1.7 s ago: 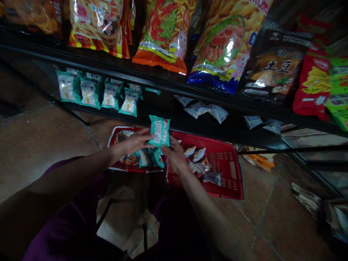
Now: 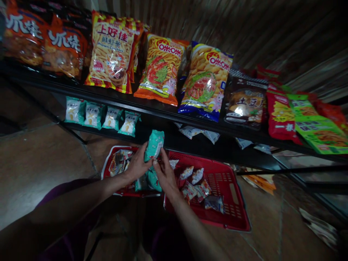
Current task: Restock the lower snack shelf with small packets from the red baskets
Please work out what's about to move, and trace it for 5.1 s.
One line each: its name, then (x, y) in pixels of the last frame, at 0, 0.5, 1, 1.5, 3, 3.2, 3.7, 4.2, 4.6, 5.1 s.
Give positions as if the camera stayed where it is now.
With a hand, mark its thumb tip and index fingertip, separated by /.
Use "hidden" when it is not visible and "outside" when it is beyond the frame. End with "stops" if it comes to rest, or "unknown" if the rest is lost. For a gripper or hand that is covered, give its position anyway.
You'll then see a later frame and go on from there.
small teal and white snack packet: (154, 146) (164, 149) (162, 152) (151, 157) (147, 158) (147, 158) (147, 158) (144, 158) (144, 158) (150, 153)
left hand: (155, 159)/(151, 142) (156, 174)/(160, 157) (150, 157)/(152, 150) (146, 146)/(147, 148) (141, 144)/(139, 147) (141, 145)/(139, 147) (143, 142)/(140, 146) (141, 142)/(137, 144) (139, 140)/(136, 143) (145, 148)/(144, 149)
right hand: (155, 162)/(160, 148) (160, 157)/(162, 151) (164, 159)/(166, 153) (155, 163)/(155, 155) (145, 175)/(149, 160) (146, 176)/(150, 159) (150, 169)/(154, 157) (147, 172)/(150, 160) (147, 169)/(148, 167) (152, 167)/(153, 163)

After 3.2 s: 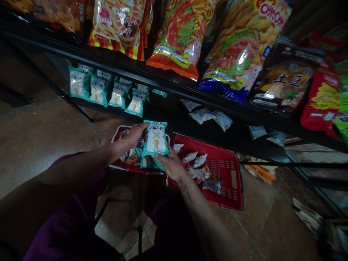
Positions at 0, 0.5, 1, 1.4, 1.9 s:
right hand: (155, 155)/(159, 139) (159, 149)/(163, 138) (156, 151)/(158, 141) (155, 149)/(156, 147) (161, 147)/(161, 144)

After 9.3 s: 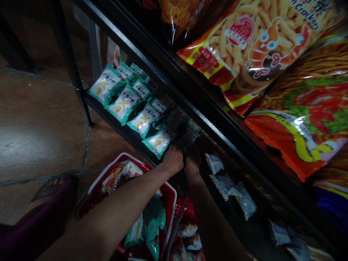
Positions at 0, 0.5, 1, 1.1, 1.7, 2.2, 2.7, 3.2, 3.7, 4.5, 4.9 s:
small teal and white snack packet: hidden hidden hidden hidden (155, 204) (209, 243) outside (225, 253) (200, 234) (192, 246) (191, 237)
left hand: (181, 157)/(186, 143) (181, 157)/(186, 143) (179, 164)/(183, 157) (179, 174)/(184, 173) (153, 224)/(155, 220) outside/(195, 247) outside outside (184, 207)/(181, 200) (193, 207)/(191, 215) (190, 202)/(182, 204)
right hand: (191, 148)/(186, 145) (188, 147)/(186, 143) (195, 163)/(194, 158) (194, 175)/(195, 170) outside outside/(212, 256) outside outside/(231, 247) outside/(223, 256) outside outside/(193, 252)

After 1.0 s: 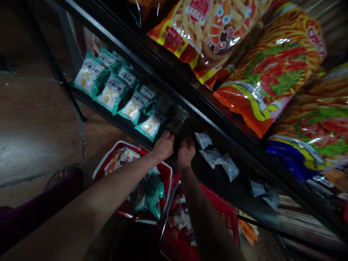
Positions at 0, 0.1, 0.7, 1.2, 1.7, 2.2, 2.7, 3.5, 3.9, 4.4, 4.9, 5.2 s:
small teal and white snack packet: hidden hidden (153, 180) (192, 192) (211, 212) (204, 197) (185, 188) (179, 196) (178, 191) (179, 190) (189, 197) (192, 193)
left hand: (170, 144)/(174, 137) (171, 151)/(175, 150) (153, 194)/(155, 192) (173, 209)/(182, 198) (177, 236)/(199, 226) (166, 217)/(187, 210) (171, 170)/(170, 168) (178, 169)/(178, 177) (176, 167)/(171, 170) (180, 167)/(171, 167) (192, 178)/(184, 176) (192, 205)/(190, 186)
right hand: (184, 141)/(184, 137) (184, 151)/(185, 147) (190, 218)/(192, 210) (207, 207)/(197, 204) (222, 222)/(214, 206) (218, 206)/(209, 194) (202, 208)/(203, 200) (169, 221)/(172, 209) (191, 211)/(181, 201) (197, 203)/(185, 194) (202, 205)/(192, 195) (202, 200)/(195, 193)

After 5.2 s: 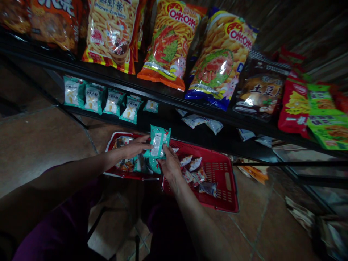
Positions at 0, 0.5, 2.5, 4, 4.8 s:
small teal and white snack packet: (158, 142) (154, 137) (159, 136) (163, 140) (163, 135)
left hand: (155, 147)/(157, 139) (152, 142)/(154, 135) (155, 146)/(156, 130) (156, 154)/(156, 133) (158, 157)/(163, 139)
right hand: (164, 144)/(163, 143) (159, 148)/(164, 142) (166, 145)/(167, 144) (168, 145)/(171, 142) (161, 145)/(164, 137)

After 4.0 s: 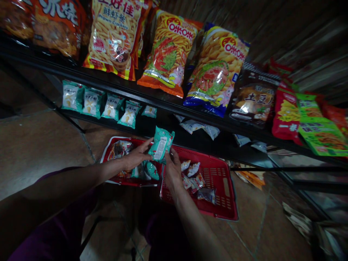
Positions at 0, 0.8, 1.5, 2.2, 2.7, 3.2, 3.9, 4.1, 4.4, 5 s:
small teal and white snack packet: (162, 145) (162, 140) (154, 148) (150, 152) (148, 151) (150, 152) (156, 146) (156, 146) (153, 143) (152, 142)
left hand: (154, 159)/(155, 138) (157, 163)/(161, 144) (148, 137)/(149, 137) (147, 139)/(147, 137) (146, 133)/(142, 137) (147, 132)/(145, 137) (151, 145)/(153, 141) (152, 147)/(154, 142) (152, 146)/(153, 140) (151, 145)/(152, 139)
right hand: (166, 151)/(170, 147) (160, 150)/(163, 142) (155, 156)/(158, 148) (152, 161)/(155, 150) (150, 161)/(152, 150) (151, 160)/(154, 150) (157, 152)/(159, 148) (157, 152)/(160, 148) (156, 154)/(160, 150) (157, 155)/(161, 154)

